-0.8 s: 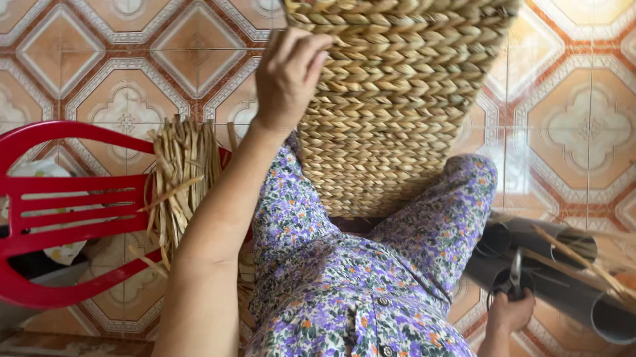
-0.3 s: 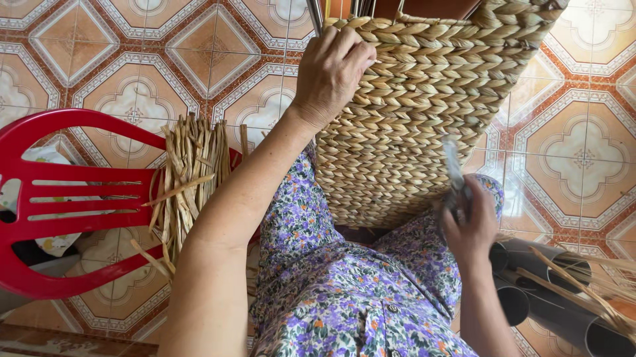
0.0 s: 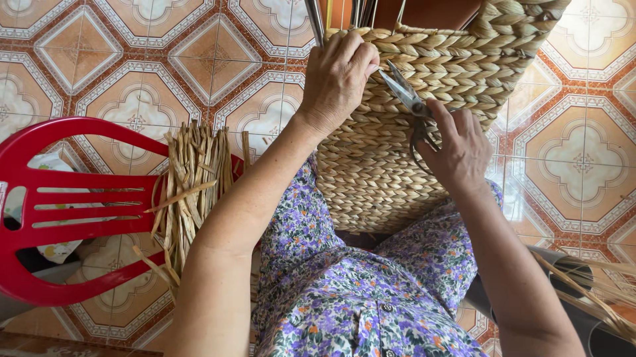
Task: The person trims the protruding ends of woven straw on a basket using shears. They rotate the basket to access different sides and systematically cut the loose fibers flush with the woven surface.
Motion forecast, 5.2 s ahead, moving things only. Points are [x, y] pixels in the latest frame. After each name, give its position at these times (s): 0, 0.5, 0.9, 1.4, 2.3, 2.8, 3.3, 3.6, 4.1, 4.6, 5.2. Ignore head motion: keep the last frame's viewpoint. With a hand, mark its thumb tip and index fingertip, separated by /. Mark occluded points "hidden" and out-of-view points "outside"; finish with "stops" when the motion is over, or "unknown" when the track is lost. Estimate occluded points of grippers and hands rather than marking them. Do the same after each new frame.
black-handled metal shears: [414, 106] [413, 113] [503, 231] [511, 308] [517, 304] [504, 267] [519, 323] [523, 316] [530, 301] stops
woven straw basket panel: [412, 119] [413, 124] [405, 133] [392, 144] [427, 153] [427, 153] [427, 153] [419, 133] [414, 133] [407, 127] [405, 120]
left hand: [376, 60]/[368, 63] [377, 46]/[370, 53] [282, 86]/[271, 72] [316, 94]/[331, 89] [358, 202]/[356, 200] [371, 207]/[376, 205] [323, 135]/[316, 120] [325, 128]/[328, 125] [323, 121]/[333, 126] [328, 126]/[334, 125] [329, 128]/[336, 129]
right hand: [419, 141]/[432, 102] [419, 138]/[424, 102] [486, 230]/[512, 219] [495, 306]/[516, 305] [498, 304]/[521, 302] [489, 279]/[513, 261] [506, 326]/[526, 321] [529, 302]/[547, 299] [532, 207]/[543, 193] [480, 120]/[464, 123] [480, 118]/[465, 120]

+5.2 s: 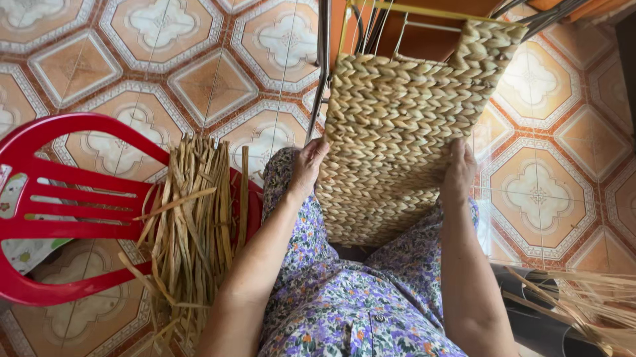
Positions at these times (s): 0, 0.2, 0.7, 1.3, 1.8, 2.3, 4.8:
woven straw basket panel: [397, 139] [399, 132] [401, 135] [410, 133] [406, 134] [380, 140] [297, 187]
left hand: [327, 145]/[333, 147] [330, 149]/[334, 153] [335, 153]/[338, 152] [335, 145]/[340, 144] [322, 156]/[321, 144] [304, 191]/[309, 184] [232, 202]/[229, 204]
right hand: [461, 143]/[448, 145] [461, 145]/[449, 146] [458, 153]/[447, 150] [461, 158]/[448, 160] [467, 165]/[456, 156] [462, 172]/[454, 160] unknown

